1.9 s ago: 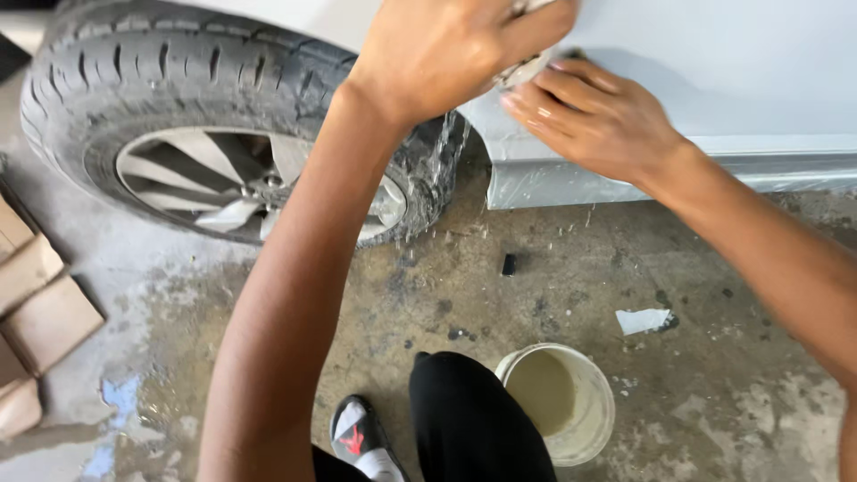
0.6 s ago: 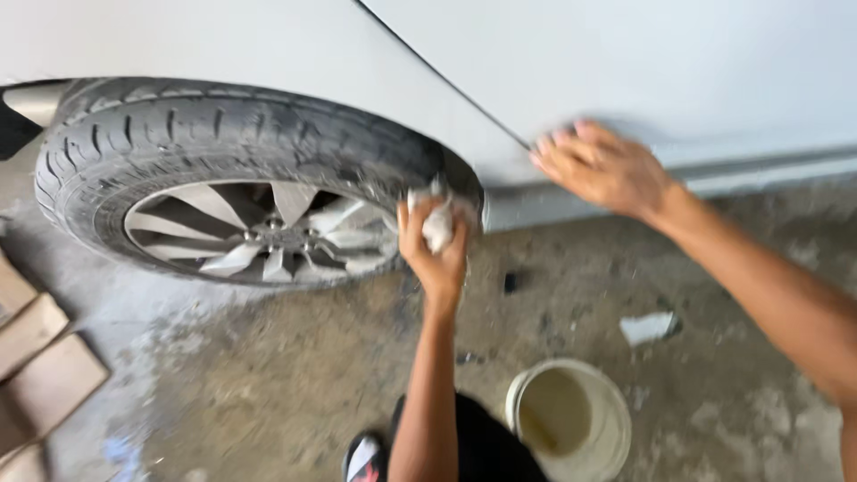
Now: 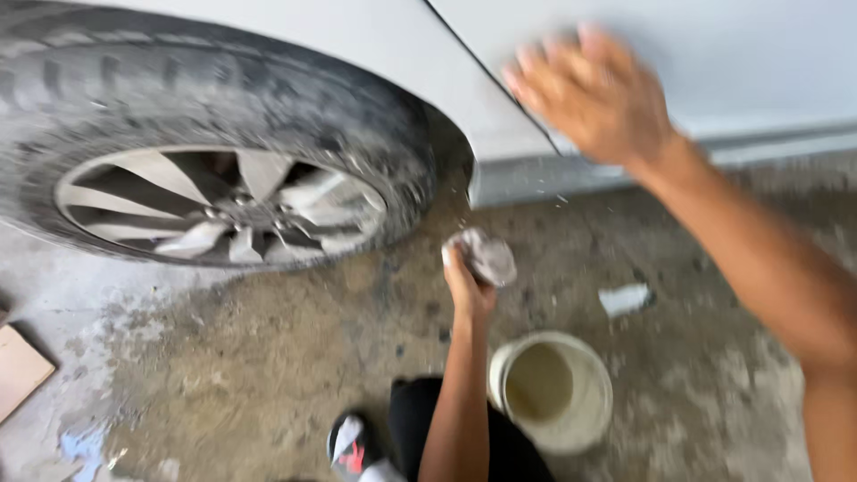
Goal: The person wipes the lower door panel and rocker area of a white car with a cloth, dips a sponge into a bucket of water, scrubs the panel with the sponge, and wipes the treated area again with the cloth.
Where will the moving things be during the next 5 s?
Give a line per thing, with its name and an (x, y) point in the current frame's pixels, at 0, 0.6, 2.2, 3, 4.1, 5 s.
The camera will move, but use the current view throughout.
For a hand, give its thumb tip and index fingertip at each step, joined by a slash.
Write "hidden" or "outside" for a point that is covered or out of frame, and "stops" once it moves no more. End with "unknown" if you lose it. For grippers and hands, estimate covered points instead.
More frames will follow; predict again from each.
crumpled white cloth: (485, 257) (472, 254) (454, 279) outside (552, 73) (584, 52)
black and yellow sponge block: hidden hidden (713, 209) (564, 332) (664, 119) (653, 126)
left hand: (454, 232)/(468, 222) (429, 231)/(460, 221) (426, 258)/(454, 249) outside (559, 114)/(574, 104) (598, 70)/(630, 63)
right hand: (542, 100)/(522, 96) (541, 117)/(533, 104) (748, 202)/(767, 199) (556, 337)/(570, 314) (666, 102)/(671, 108) (648, 109)/(647, 117)

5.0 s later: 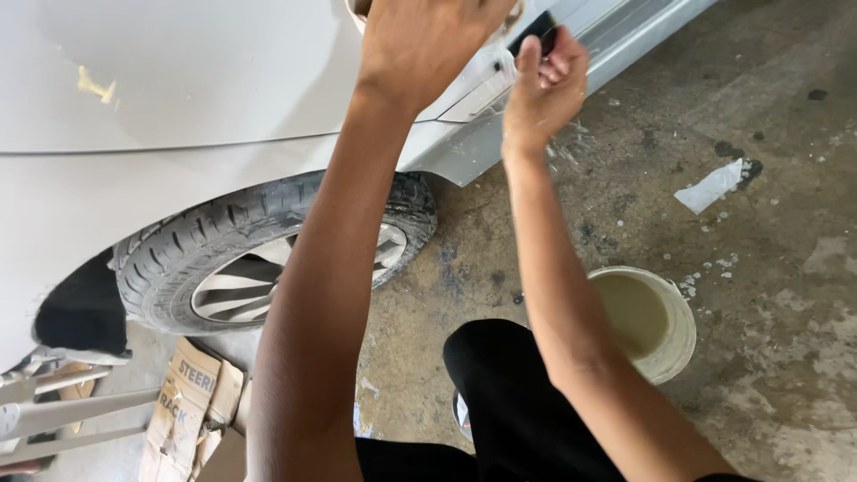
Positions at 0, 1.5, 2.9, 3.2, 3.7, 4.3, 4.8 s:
crumpled white cloth: (435, 11) (517, 235) (486, 229) (497, 215) (482, 220) (511, 209) (520, 206)
black and yellow sponge block: (534, 36) (515, 43) (403, 70) (439, 24) outside outside (513, 6)
left hand: (462, 14)/outside (476, 214)/(485, 213) (449, 211)/(460, 205) (460, 198)/(467, 193) (446, 209)/(453, 207) (474, 191)/(483, 189) (481, 187)/(488, 184)
right hand: (511, 28)/(527, 29) (506, 71)/(487, 74) (411, 69)/(398, 84) (447, 36)/(441, 11) (460, 40)/(457, 45) (457, 122)/(461, 119) (547, 33)/(532, 46)

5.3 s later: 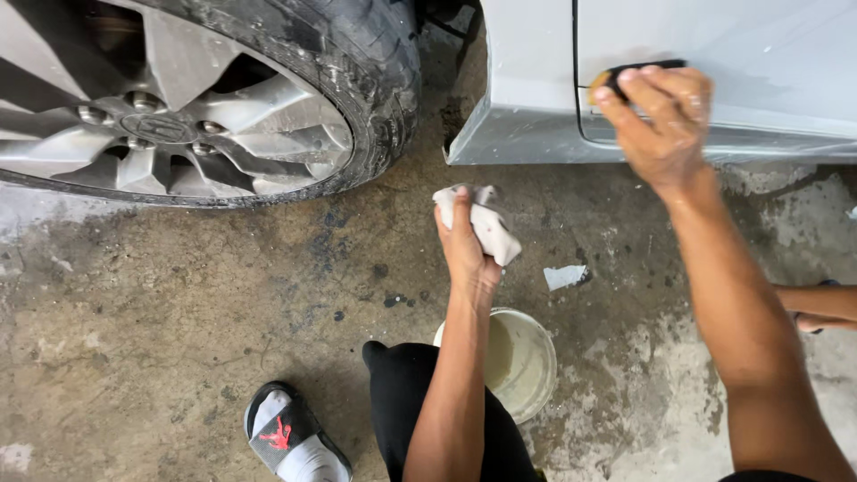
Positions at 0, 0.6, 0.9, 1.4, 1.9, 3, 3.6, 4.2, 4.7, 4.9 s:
crumpled white cloth: (482, 225) (483, 247) (430, 244) (472, 250) (422, 221) (717, 87) (724, 114) (727, 60) (777, 40) (771, 70)
black and yellow sponge block: (633, 78) (605, 88) (742, 115) (514, 61) (626, 119) (662, 110) (707, 112) (752, 114) (713, 104) (676, 110)
left hand: (462, 192)/(461, 191) (472, 212)/(473, 208) (411, 211)/(415, 208) (459, 214)/(471, 217) (419, 195)/(407, 189) (692, 111)/(753, 82) (723, 103)/(757, 99) (685, 91)/(746, 67) (800, 57)/(824, 37) (738, 78)/(783, 89)
right hand: (618, 106)/(612, 102) (568, 118)/(566, 114) (726, 131)/(726, 126) (489, 114)/(493, 93) (612, 135)/(638, 131) (645, 107)/(658, 116) (645, 127)/(673, 138) (743, 100)/(741, 110) (707, 98)/(717, 109) (670, 99)/(688, 108)

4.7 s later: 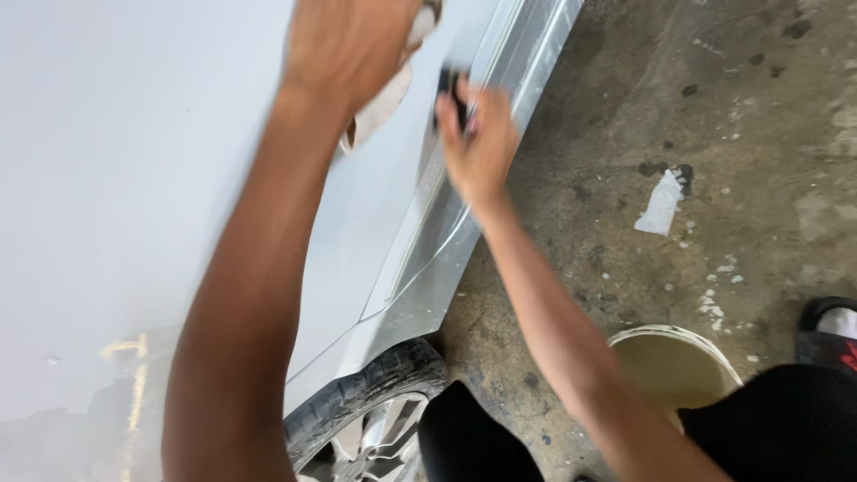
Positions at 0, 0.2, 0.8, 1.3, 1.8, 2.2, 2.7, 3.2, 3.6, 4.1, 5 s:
crumpled white cloth: (391, 74) (396, 120) (391, 121) (386, 112) (383, 108) (386, 112) (384, 115) (385, 116) (384, 125) (379, 130) outside
black and yellow sponge block: (453, 98) (447, 136) (478, 40) (446, 100) (416, 178) (417, 180) (424, 174) (456, 88) (436, 124) (467, 43) outside
left hand: (412, 43)/(400, 18) (399, 145)/(415, 108) (369, 132)/(403, 104) (364, 129)/(407, 97) (371, 130)/(409, 96) (366, 131)/(413, 94) (360, 131)/(407, 101) (364, 143)/(410, 103) (373, 161)/(399, 107) (369, 162)/(385, 109) (394, 25)/outside
right hand: (444, 106)/(459, 92) (435, 142)/(449, 124) (464, 55)/(466, 53) (442, 114)/(456, 104) (412, 157)/(428, 145) (422, 145)/(435, 136) (417, 145)/(433, 145) (450, 92)/(460, 90) (423, 118)/(436, 115) (454, 60)/(471, 59) (477, 3)/outside

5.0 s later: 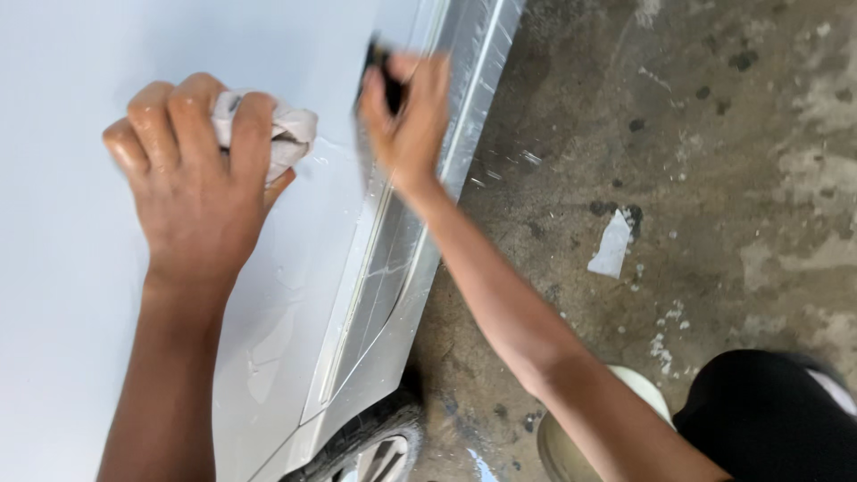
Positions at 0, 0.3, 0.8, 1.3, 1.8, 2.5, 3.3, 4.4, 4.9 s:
crumpled white cloth: (268, 134) (317, 95) (324, 79) (354, 2) outside (312, 74) (308, 64) stops
black and yellow sponge block: (382, 80) (375, 122) outside outside outside (387, 92) (373, 135) outside outside
left hand: (274, 158)/(248, 125) (322, 127)/(308, 63) (329, 115)/(324, 44) (372, 34)/outside (354, 18)/outside (314, 78)/(327, 49) (308, 78)/(333, 51) (315, 112)/(327, 36) (316, 110)/(315, 49)
right hand: (372, 101)/(387, 95) (354, 104)/(367, 99) outside outside outside (380, 87)/(396, 76) (373, 86)/(390, 67) outside outside

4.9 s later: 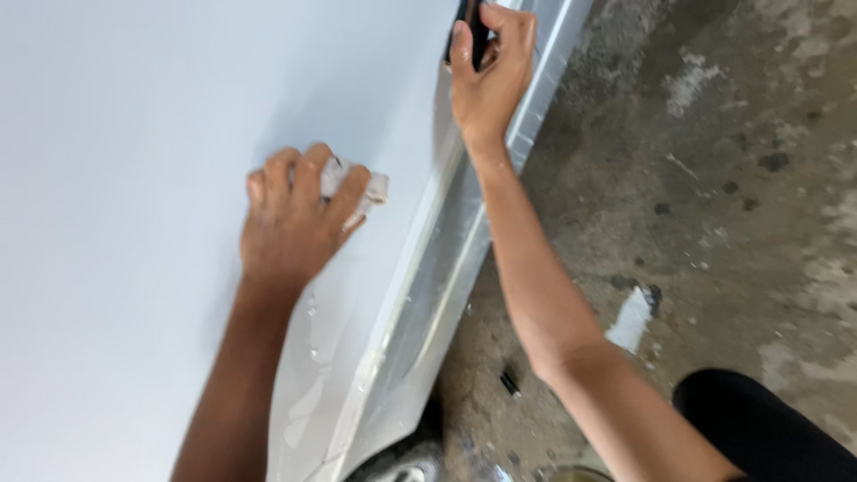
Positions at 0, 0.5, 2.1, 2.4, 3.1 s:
crumpled white cloth: (348, 186) (374, 48) hidden (380, 34) (372, 30)
black and yellow sponge block: (470, 32) (449, 82) (429, 158) (418, 188) (461, 27)
left hand: (358, 215)/(358, 180) (371, 81)/(358, 27) unknown
right hand: (454, 58)/(466, 55) (436, 95)/(452, 88) (425, 152)/(433, 143) (414, 172)/(424, 168) (453, 39)/(464, 39)

